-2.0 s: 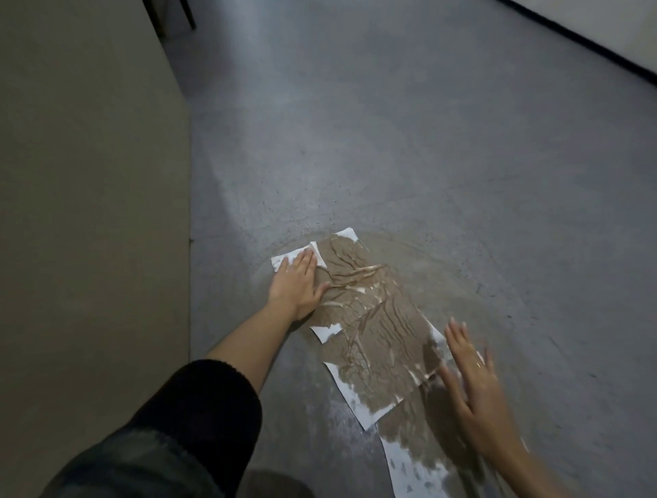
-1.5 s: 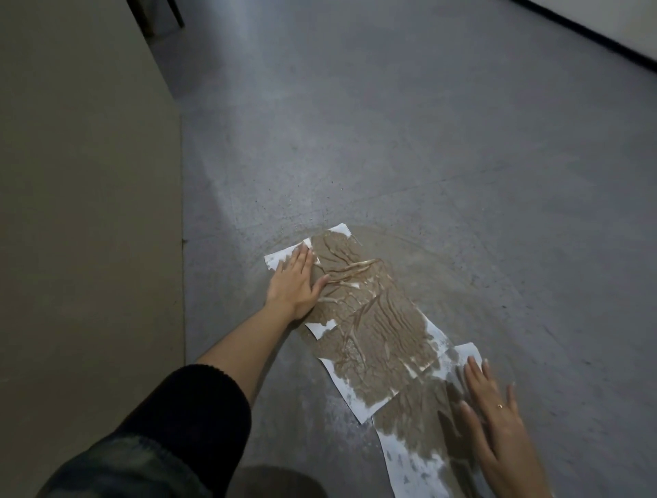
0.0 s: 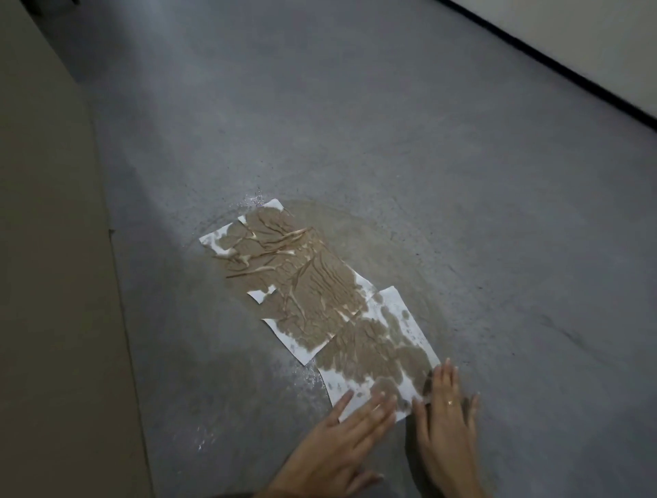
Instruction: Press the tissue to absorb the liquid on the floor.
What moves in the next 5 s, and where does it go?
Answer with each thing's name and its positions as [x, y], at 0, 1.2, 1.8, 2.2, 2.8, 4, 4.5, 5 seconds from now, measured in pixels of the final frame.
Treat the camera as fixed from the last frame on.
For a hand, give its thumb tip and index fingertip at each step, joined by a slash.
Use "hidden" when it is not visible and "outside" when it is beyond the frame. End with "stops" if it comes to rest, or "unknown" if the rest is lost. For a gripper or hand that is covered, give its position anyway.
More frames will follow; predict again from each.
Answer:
brown-soaked tissues: [328, 308] [332, 312] [336, 312] [336, 314] [333, 311] [327, 305] [329, 294] [331, 312]
left hand: [381, 466]/[384, 409] [353, 471]/[354, 411] [340, 422]/[335, 379] [328, 412]/[322, 371] [355, 438]/[350, 402] [364, 354]/[359, 313] [363, 326]/[361, 303] [378, 461]/[375, 401]
right hand: [417, 397]/[440, 364] [409, 414]/[429, 375] [364, 464]/[361, 412] [341, 440]/[342, 391] [381, 320]/[383, 286] [384, 319]/[371, 297] [407, 306]/[402, 280] [412, 403]/[431, 362]

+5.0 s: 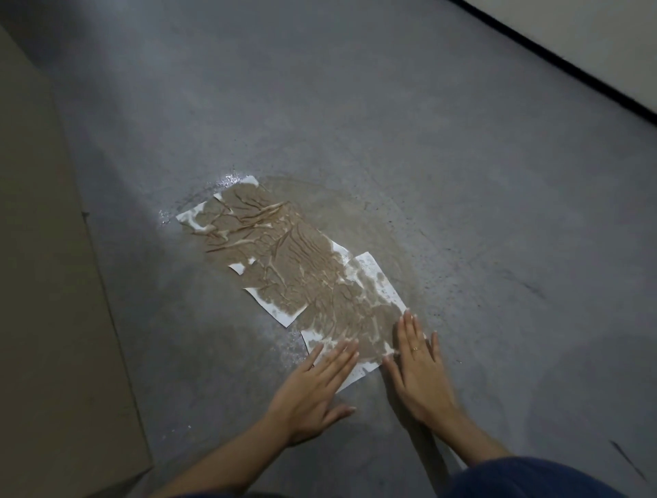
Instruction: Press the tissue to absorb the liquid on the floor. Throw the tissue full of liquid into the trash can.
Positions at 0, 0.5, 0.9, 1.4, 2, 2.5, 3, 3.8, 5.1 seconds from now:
brown-soaked tissues: [308, 277] [309, 279] [309, 280] [308, 279] [292, 269] [273, 249] [254, 229] [248, 214] [257, 226]
left hand: [356, 404]/[353, 354] [361, 411]/[365, 362] [355, 414]/[358, 364] [263, 337]/[248, 303] [235, 344]/[218, 307] [221, 343]/[204, 308] [212, 357]/[193, 319] [211, 357]/[195, 325] [230, 373]/[219, 334]
right hand: [386, 352]/[403, 316] [392, 348]/[407, 314] [387, 356]/[411, 324] [360, 344]/[404, 321] [320, 313]/[365, 293] [272, 271]/[319, 256] [237, 241]/[281, 222] [185, 213]/[206, 184] [254, 245]/[270, 192]

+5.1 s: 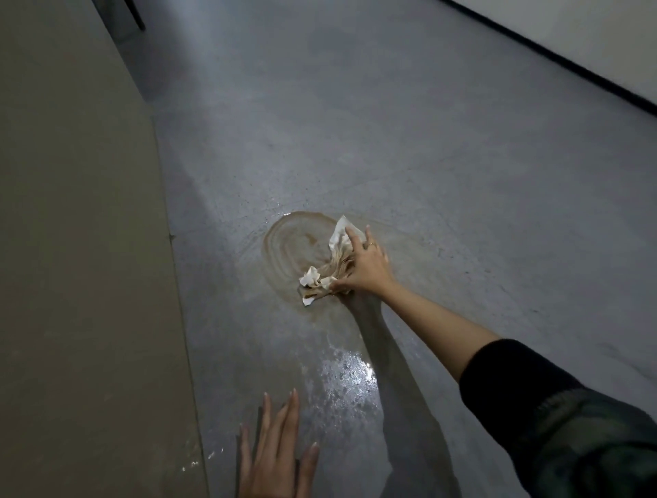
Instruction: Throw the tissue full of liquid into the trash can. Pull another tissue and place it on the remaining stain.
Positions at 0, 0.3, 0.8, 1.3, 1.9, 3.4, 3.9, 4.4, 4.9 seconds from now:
brown-soaked tissues: [331, 265] [326, 271] [349, 286] [447, 237] outside hidden hidden hidden hidden
left hand: [310, 433]/[297, 384] [308, 431]/[296, 389] [307, 428]/[300, 369] [400, 349]/[395, 308] [604, 370]/[587, 326] unknown
right hand: [328, 285]/[347, 232] [329, 281]/[336, 268] [366, 292]/[368, 290] [452, 253]/[463, 252] outside unknown

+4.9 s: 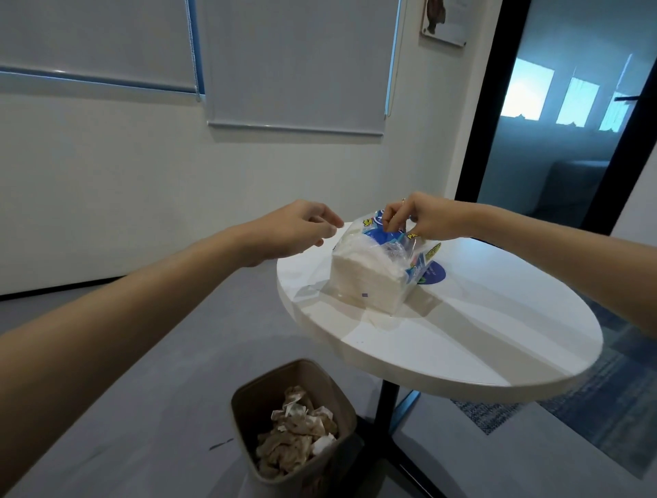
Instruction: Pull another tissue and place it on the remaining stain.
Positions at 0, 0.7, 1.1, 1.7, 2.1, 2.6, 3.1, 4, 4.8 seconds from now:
white tissue sheet: hidden [399, 83] [413, 90] [511, 168] [493, 149] [448, 108] [371, 83] [228, 365] [173, 388]
white tissue sheet: hidden [387, 173] [387, 173] [392, 159] [389, 122] [350, 81] [225, 54] [188, 386] [195, 405]
white tissue sheet: hidden hidden hidden hidden hidden hidden hidden [275, 420] [262, 445]
left hand: [334, 227]/[343, 227] [354, 191]/[346, 195] [396, 174]/[358, 170] [394, 131]/[387, 141] [370, 45]/[370, 59] outside outside [179, 372]/[203, 361] [171, 355]/[156, 347]
right hand: [410, 240]/[388, 244] [427, 18]/[436, 24] [441, 24]/[464, 13] [478, 129]/[485, 110] [463, 89]/[478, 103] [441, 33]/[451, 46] outside/[373, 32] [181, 344]/[232, 317] [204, 302]/[182, 340]

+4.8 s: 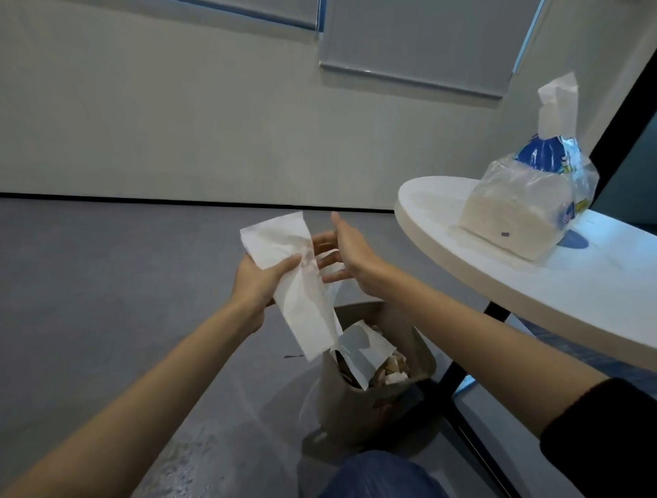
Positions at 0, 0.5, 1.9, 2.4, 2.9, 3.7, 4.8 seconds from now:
plastic tissue pack: [530, 200] [530, 200] [530, 200] [585, 190] [603, 195] hidden hidden
white tissue sheet: [296, 282] [262, 324] [237, 296] [238, 297] [237, 289] [143, 352] outside
white tissue sheet: [318, 298] [291, 308] [269, 284] [271, 285] [271, 279] [170, 323] hidden
white tissue sheet: [363, 351] [349, 363] [411, 186] [446, 191] [434, 192] [380, 200] hidden
left hand: [299, 254]/[285, 245] [260, 289]/[245, 283] [230, 262]/[217, 258] [232, 262]/[218, 258] [227, 255]/[214, 252] [108, 322]/[112, 327] outside
right hand: [333, 214]/[305, 245] [319, 372]/[324, 328] [425, 200]/[414, 187] [455, 223]/[458, 205] [458, 193]/[458, 177] [155, 331]/[173, 336] [0, 473]/[14, 460]

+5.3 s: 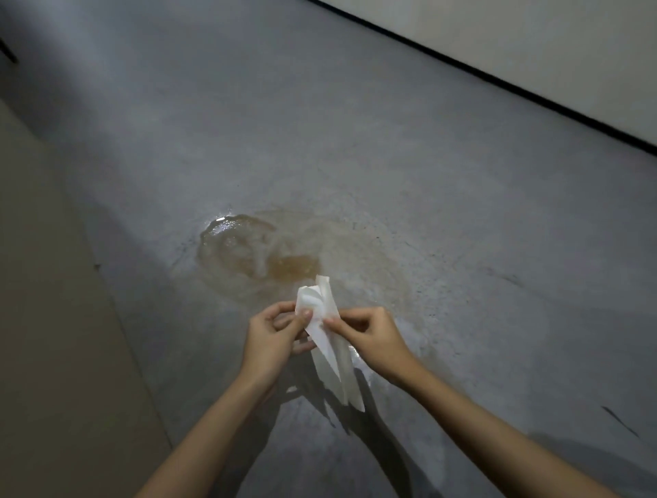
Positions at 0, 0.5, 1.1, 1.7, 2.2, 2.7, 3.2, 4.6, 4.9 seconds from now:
white tissue sheet: [331, 334] [328, 287] [350, 309] [310, 308] [310, 306] [305, 312] [314, 306] [310, 289] [309, 288]
white tissue sheet: [320, 359] [253, 346] [297, 319] [283, 316] [270, 272] [274, 270] [265, 330] [179, 332] [179, 324]
left hand: [308, 313]/[308, 309] [217, 315]/[193, 308] [290, 270]/[295, 260] [294, 268]/[302, 274] [291, 269]/[297, 277] [302, 276]/[301, 280] [254, 295]/[259, 299] [176, 351]/[162, 326] [178, 343]/[164, 319]
right hand: [326, 318]/[322, 318] [334, 268]/[346, 279] [354, 261]/[359, 252] [325, 269]/[317, 271] [297, 289]/[295, 276] [304, 293]/[302, 285] [342, 272]/[336, 281] [290, 290]/[292, 260] [290, 282]/[294, 255]

